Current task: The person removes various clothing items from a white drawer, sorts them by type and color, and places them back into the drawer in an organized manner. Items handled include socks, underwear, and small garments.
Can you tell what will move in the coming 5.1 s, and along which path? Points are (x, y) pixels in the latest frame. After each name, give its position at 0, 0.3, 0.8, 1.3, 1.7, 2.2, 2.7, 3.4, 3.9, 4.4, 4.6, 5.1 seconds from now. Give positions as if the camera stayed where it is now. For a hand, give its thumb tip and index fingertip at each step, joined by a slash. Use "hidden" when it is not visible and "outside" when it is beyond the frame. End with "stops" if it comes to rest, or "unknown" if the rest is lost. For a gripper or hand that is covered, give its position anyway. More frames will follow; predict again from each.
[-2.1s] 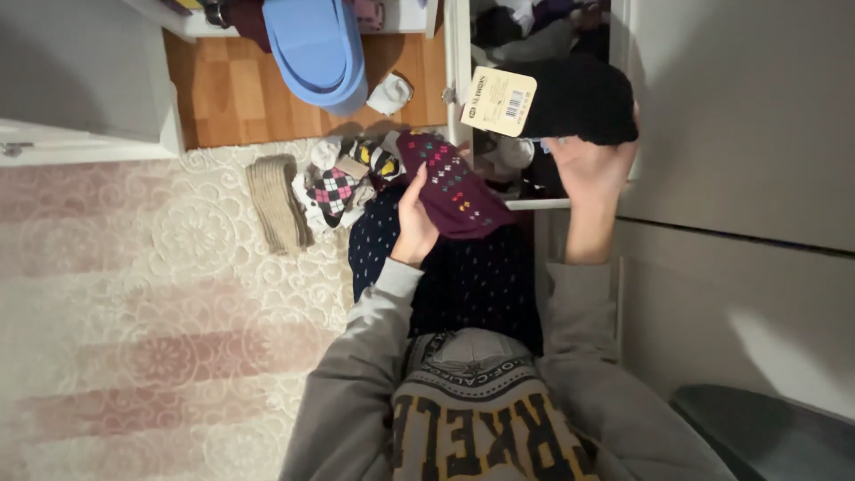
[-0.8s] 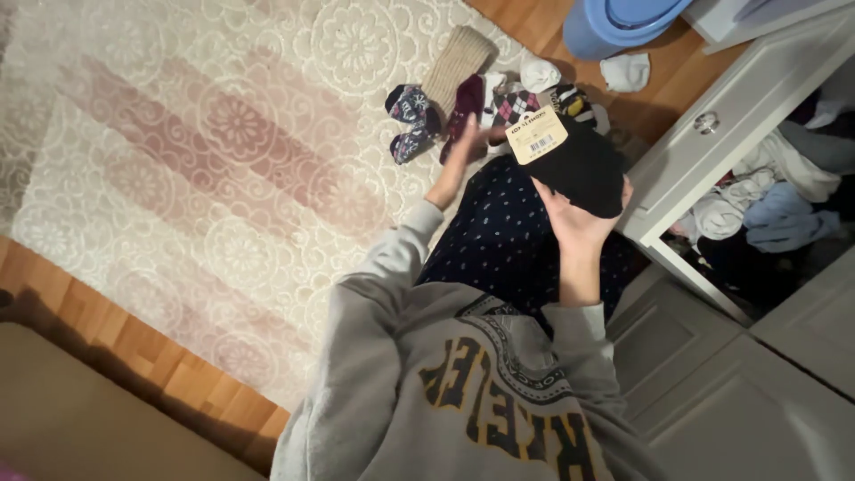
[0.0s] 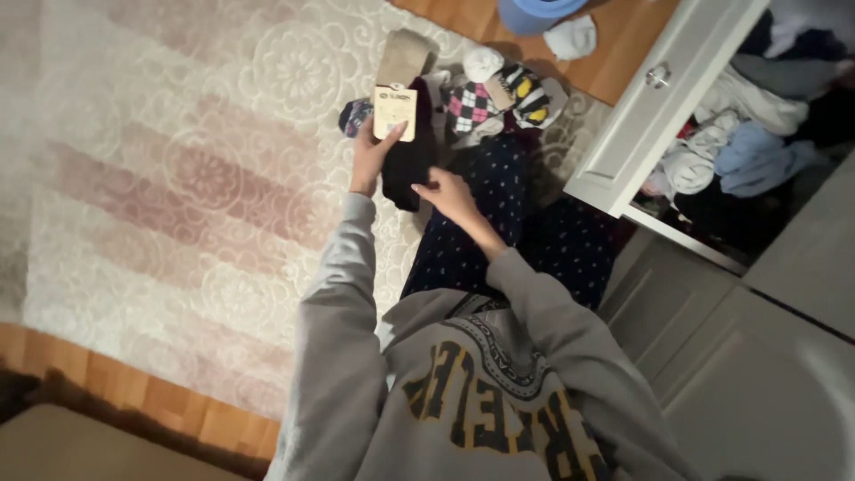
black socks with cardboard label: (401, 154) (400, 141) (396, 117) stops
black sock with white stripes: hidden hidden (806, 1) outside (809, 93) (666, 177) (614, 136) (618, 131) (674, 114) (680, 121) (678, 121) (641, 125)
small white sock: (688, 170) (688, 170) (688, 170) (688, 170) (688, 170) (688, 170) (688, 170) (688, 170) (688, 170) (666, 134) (704, 116) (709, 84)
left hand: (401, 126)/(384, 109) (389, 128)/(370, 98) (619, 110)/(626, 83) (704, 138)/(718, 110) (757, 119)/(777, 80) (672, 177)/(679, 117) (561, 129)/(556, 111) (601, 125)/(638, 125) (655, 123)/(664, 114) (651, 122)/(665, 115) (645, 123)/(673, 112) (640, 104)/(672, 52)
right hand: (412, 190)/(428, 189) (451, 187)/(446, 175) (797, 48)/(813, 32) (759, 9)/(794, 0) (793, 102)/(805, 84) (681, 165)/(712, 148) (715, 143)/(723, 161) (621, 134)/(676, 108) (653, 125)/(655, 125) (650, 132)/(662, 118) (683, 113)/(700, 107) (689, 104)/(692, 100)

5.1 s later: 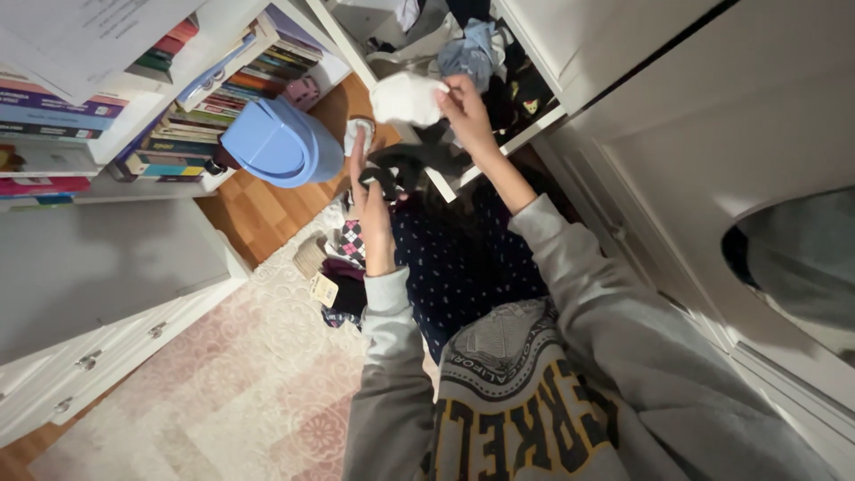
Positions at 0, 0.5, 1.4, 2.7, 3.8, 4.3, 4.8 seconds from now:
small white sock: (406, 99) (410, 131) hidden hidden hidden hidden hidden
light blue socks: (469, 53) (475, 60) (422, 160) (381, 244) hidden (311, 326) (311, 326)
bunch of white socks: (424, 57) (424, 57) (424, 57) (371, 156) (325, 302) (312, 274) (312, 274)
long black sock: hidden hidden hidden (400, 213) (443, 223) (445, 204) (434, 171)
left hand: (381, 167)/(358, 130) (378, 155)/(385, 133) (420, 160)/(384, 120) (396, 277)/(367, 256) (365, 302)/(329, 305) (428, 247)/(393, 219) (374, 231)/(365, 214)
right hand: (438, 95)/(440, 89) (463, 79)/(481, 27) (423, 145)/(415, 122) (385, 209)/(399, 149) (349, 308)/(313, 296) (427, 178)/(398, 179) (450, 157)/(440, 138)

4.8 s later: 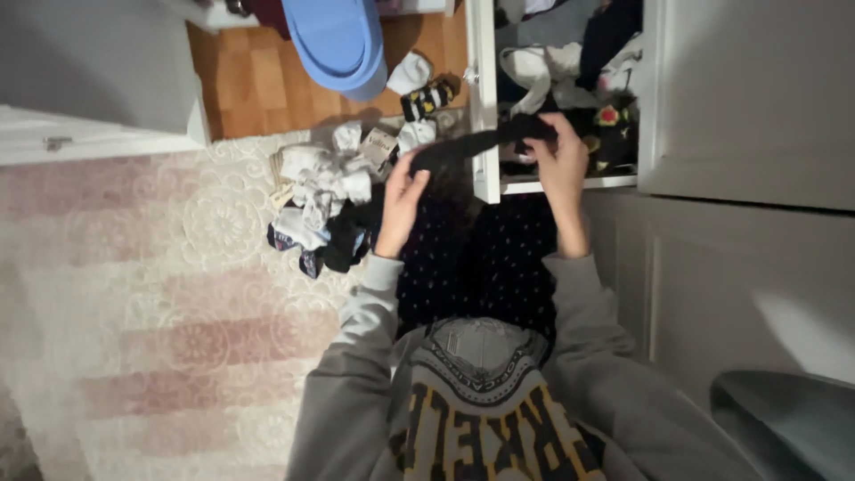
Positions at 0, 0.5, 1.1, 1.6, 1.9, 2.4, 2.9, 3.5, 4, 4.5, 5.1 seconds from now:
long black sock: (481, 142) (306, 233) (323, 261) stops
off-white sock: (529, 77) (529, 77) (529, 77) (525, 75) (515, 109) (334, 188) (337, 200) (290, 211) hidden hidden hidden
crumpled white sock: hidden (566, 65) (566, 65) (566, 65) (566, 65) (566, 65) (552, 57) (348, 191) (307, 206) (326, 214) (326, 214)
left hand: (430, 169)/(429, 147) (237, 233)/(250, 222) (364, 193)/(336, 158) (463, 145)/(458, 110) (489, 133)/(481, 101) (333, 187)/(317, 188) (340, 191)/(295, 176) (343, 201)/(327, 189) (320, 226)/(299, 205) (452, 166)/(448, 138) (541, 127)/(538, 91)
right hand: (534, 140)/(538, 117) (343, 240)/(331, 229) (419, 177)/(414, 169) (522, 79)/(541, 76) (519, 116)/(527, 90) (458, 115)/(454, 103) (556, 71)/(567, 59) (360, 191)/(366, 176) (333, 240)/(317, 220) (503, 107)/(491, 87) (554, 41)/(547, 15)

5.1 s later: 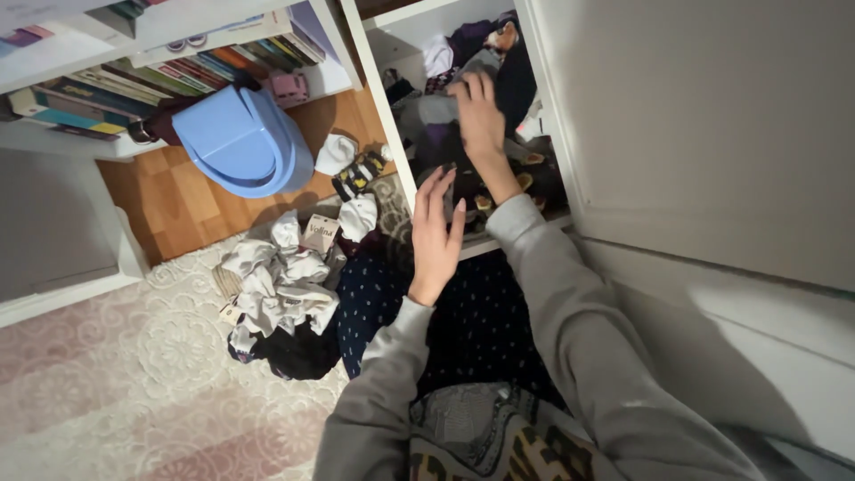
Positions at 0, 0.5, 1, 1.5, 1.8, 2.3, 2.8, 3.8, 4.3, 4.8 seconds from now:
gray sock: (448, 102) (418, 164) (298, 230) (319, 207) (332, 218) stops
dark purple-cuffed sock bunched with a white sock: hidden hidden (421, 164) (421, 164) (429, 149) (440, 176) (286, 294) (290, 328) hidden hidden
bunch of black, pink and patterned socks: hidden hidden hidden hidden hidden hidden (477, 213) (456, 212) (312, 269) (282, 277)
long black stocking: hidden hidden hidden hidden hidden hidden hidden hidden (402, 217) (390, 260)
left hand: (463, 206)/(452, 174) (393, 240)/(347, 202) (310, 260)/(282, 243) (343, 247)/(321, 228) (368, 233)/(364, 216) (418, 236)/(379, 199) (301, 289)/(273, 273) (426, 282)/(381, 233) (297, 329)/(230, 308) (278, 305)/(249, 292)
right hand: (465, 110)/(453, 90) (410, 200)/(426, 176) (321, 274)/(304, 252) (344, 251)/(331, 241) (441, 164)/(445, 138) (458, 178)/(480, 150) (433, 214)/(431, 187) (476, 223)/(495, 172) (328, 291)/(323, 245) (290, 274)/(297, 261)

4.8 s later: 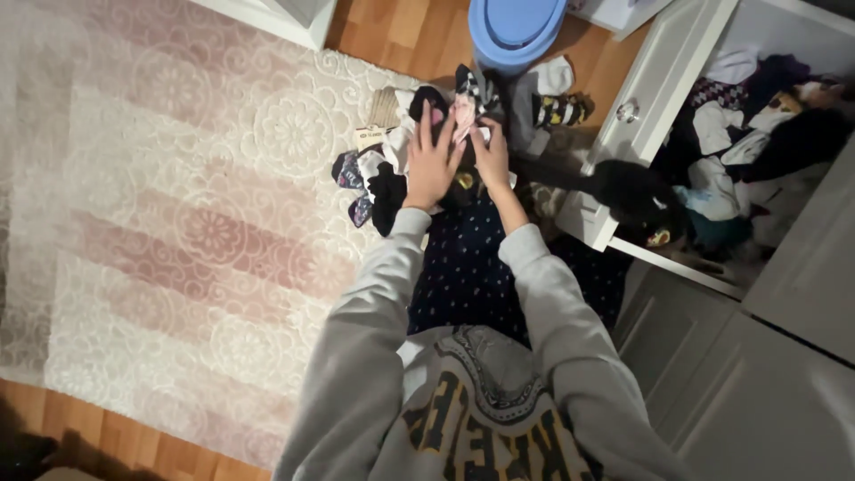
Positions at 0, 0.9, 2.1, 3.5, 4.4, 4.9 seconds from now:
bunch of black, pink and patterned socks: (461, 123) (483, 78) stops
long black stocking: (608, 184) (589, 169) (424, 72) stops
bunch of navy and white socks: (782, 150) (782, 150) (799, 153) (480, 131) (473, 139) (473, 139)
blue swing-lid bin: (516, 31) (516, 31) (516, 31) (516, 31) outside (326, 122)
left hand: (466, 144)/(457, 111) (612, 187)/(605, 184) (607, 160)/(607, 131) (483, 160)/(455, 129) outside (316, 174)/(277, 158)
right hand: (473, 126)/(482, 120) (617, 182)/(645, 167) (740, 170)/(784, 143) (470, 168)/(474, 143) (549, 13)/outside (347, 150)/(361, 110)

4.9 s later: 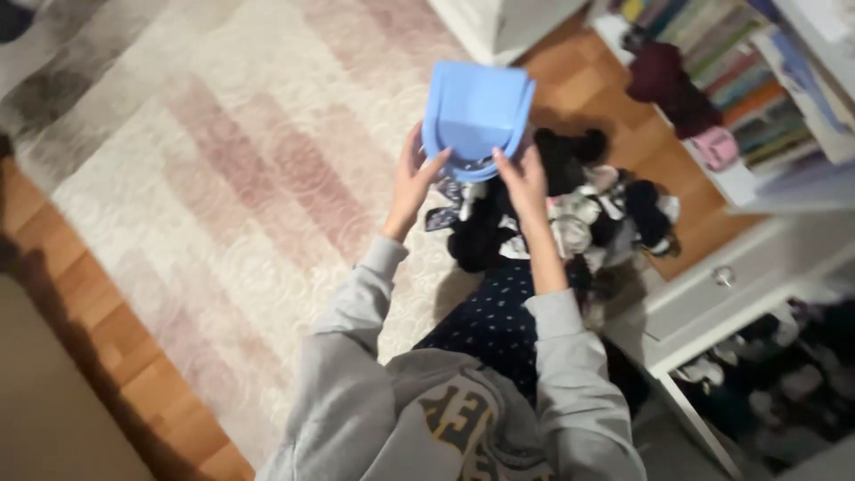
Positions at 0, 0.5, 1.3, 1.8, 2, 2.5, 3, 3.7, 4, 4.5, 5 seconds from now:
blue swing-lid bin: (477, 120) (356, 179) stops
large bunch of checkered and mixed socks: (817, 367) (817, 367) (817, 367) (817, 367) (817, 367) (790, 354) (845, 367) (664, 164) (599, 156) (615, 139) (615, 139)
left hand: (452, 151)/(424, 119) (343, 204)/(325, 192) (612, 257)/(622, 231) (788, 412)/(829, 401) (806, 402)/outside (757, 354)/(790, 321) (795, 386)/(832, 360) (647, 195)/(657, 164) (581, 172)/(608, 130) (731, 277)/(759, 257) (669, 331)/(708, 313)
right hand: (489, 151)/(517, 130) (361, 190)/(388, 168) (639, 244)/(646, 228) (792, 392)/(822, 396) (812, 402)/(841, 457) (798, 388)/(813, 421) (826, 401)/outside (663, 215)/(720, 192) (609, 176)/(641, 173) (736, 297)/(759, 286) (691, 375)/(758, 380)

